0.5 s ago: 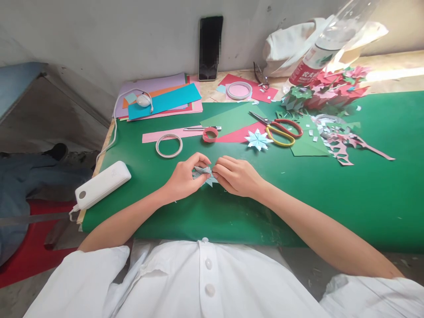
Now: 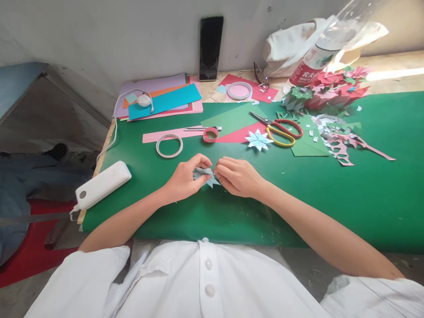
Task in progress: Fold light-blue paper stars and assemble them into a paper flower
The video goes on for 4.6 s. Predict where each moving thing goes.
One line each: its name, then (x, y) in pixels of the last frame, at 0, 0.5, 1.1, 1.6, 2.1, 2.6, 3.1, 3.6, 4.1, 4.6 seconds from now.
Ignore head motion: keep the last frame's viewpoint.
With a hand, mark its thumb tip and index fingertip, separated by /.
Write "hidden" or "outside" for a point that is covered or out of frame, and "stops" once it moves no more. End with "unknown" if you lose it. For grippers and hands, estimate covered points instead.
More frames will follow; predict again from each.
light-blue paper star: (207, 176) (206, 175) (208, 174) (210, 186) (207, 181) (208, 186) (208, 186) (208, 186) (210, 182) (211, 182)
left hand: (208, 175)/(210, 168) (207, 172)/(205, 164) (210, 173)/(204, 164) (215, 184)/(211, 173) (212, 178)/(208, 170) stops
right hand: (218, 171)/(218, 177) (269, 129)/(269, 134) (329, 134)/(332, 128) (217, 175)/(217, 176) (215, 174)/(218, 172) (217, 178)/(220, 184) (216, 179)/(220, 186) (219, 178)/(219, 183) (322, 119)/(320, 120) (337, 138)/(341, 143)

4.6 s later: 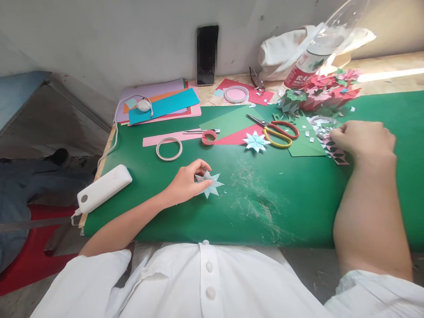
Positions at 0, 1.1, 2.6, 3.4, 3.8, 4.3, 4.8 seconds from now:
left hand: (212, 181)/(209, 174) (213, 180)/(210, 173) (212, 181)/(210, 171) (211, 179)/(208, 170) (213, 180)/(209, 170) (216, 190)/(214, 176) (213, 181)/(211, 172)
right hand: (333, 138)/(337, 143) (216, 173)/(218, 176) (217, 175)/(219, 182) (348, 125)/(353, 119) (326, 131)/(330, 125) (218, 175)/(221, 178) (217, 175)/(220, 178)

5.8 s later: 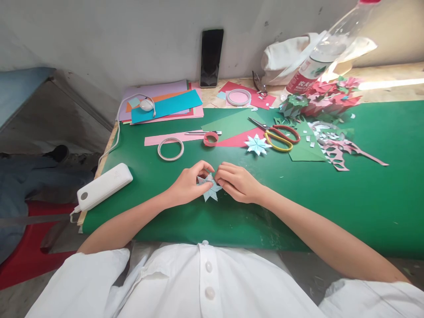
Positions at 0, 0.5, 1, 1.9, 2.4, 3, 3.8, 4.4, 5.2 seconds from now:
right hand: (219, 179)/(219, 185) (217, 180)/(219, 184) (217, 180)/(221, 186) (218, 176)/(220, 182) (218, 178)/(218, 184) (218, 179)/(218, 185) (220, 178)/(220, 185) (220, 176)/(219, 181) (341, 139)/(347, 129)

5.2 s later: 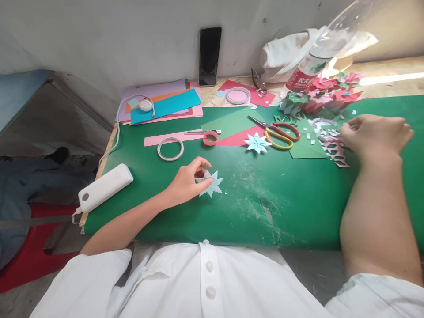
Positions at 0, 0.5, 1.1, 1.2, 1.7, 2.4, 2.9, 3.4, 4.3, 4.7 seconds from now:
light-blue paper star: (211, 184) (210, 183) (211, 192) (211, 193) (209, 183) stops
left hand: (212, 180)/(209, 171) (211, 178)/(209, 170) (214, 190)/(214, 179) (213, 191)/(214, 180) (212, 180)/(210, 172) (212, 184)/(212, 173) stops
right hand: (342, 136)/(348, 125) (313, 127)/(322, 123) (215, 181)/(218, 185) (215, 182)/(217, 184) (220, 173)/(222, 176) (216, 178)/(219, 182) (217, 179)/(217, 184) (219, 177)/(218, 183) (221, 177)/(221, 182) (218, 181)/(220, 184)

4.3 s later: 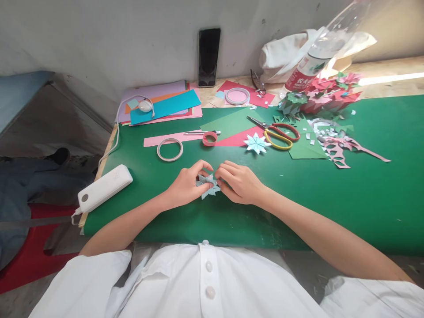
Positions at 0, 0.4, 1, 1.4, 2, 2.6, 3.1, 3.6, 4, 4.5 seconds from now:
right hand: (220, 178)/(220, 183) (218, 181)/(219, 185) (220, 182)/(220, 188) (219, 179)/(220, 186) (217, 176)/(220, 178) (217, 178)/(217, 182) (219, 177)/(218, 182) (287, 124)/(286, 127) (334, 130)/(340, 135) (274, 132)/(277, 137)

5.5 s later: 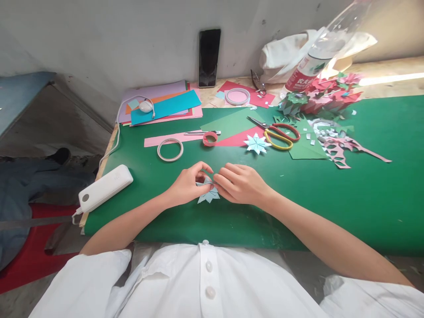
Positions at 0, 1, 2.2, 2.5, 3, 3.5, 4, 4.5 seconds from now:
light-blue paper star: (209, 191) (208, 190) (209, 186) (206, 186) (206, 186) (206, 186) (206, 186) (205, 202)
red paper ring: (210, 139) (210, 139) (210, 139) (210, 139) (209, 139) (212, 149) (207, 179) (205, 198)
left hand: (214, 185)/(211, 175) (213, 185)/(212, 176) (208, 180)/(209, 173) (204, 175)/(205, 171) (193, 170)/(193, 171) (199, 177)/(199, 177) (196, 179)/(193, 187) (195, 194)/(194, 200)
right hand: (215, 181)/(220, 184) (218, 181)/(219, 185) (334, 133)/(342, 127) (329, 134)/(333, 127) (219, 155)/(208, 152) (221, 160)/(214, 158) (216, 187)/(214, 188) (218, 205)/(216, 209)

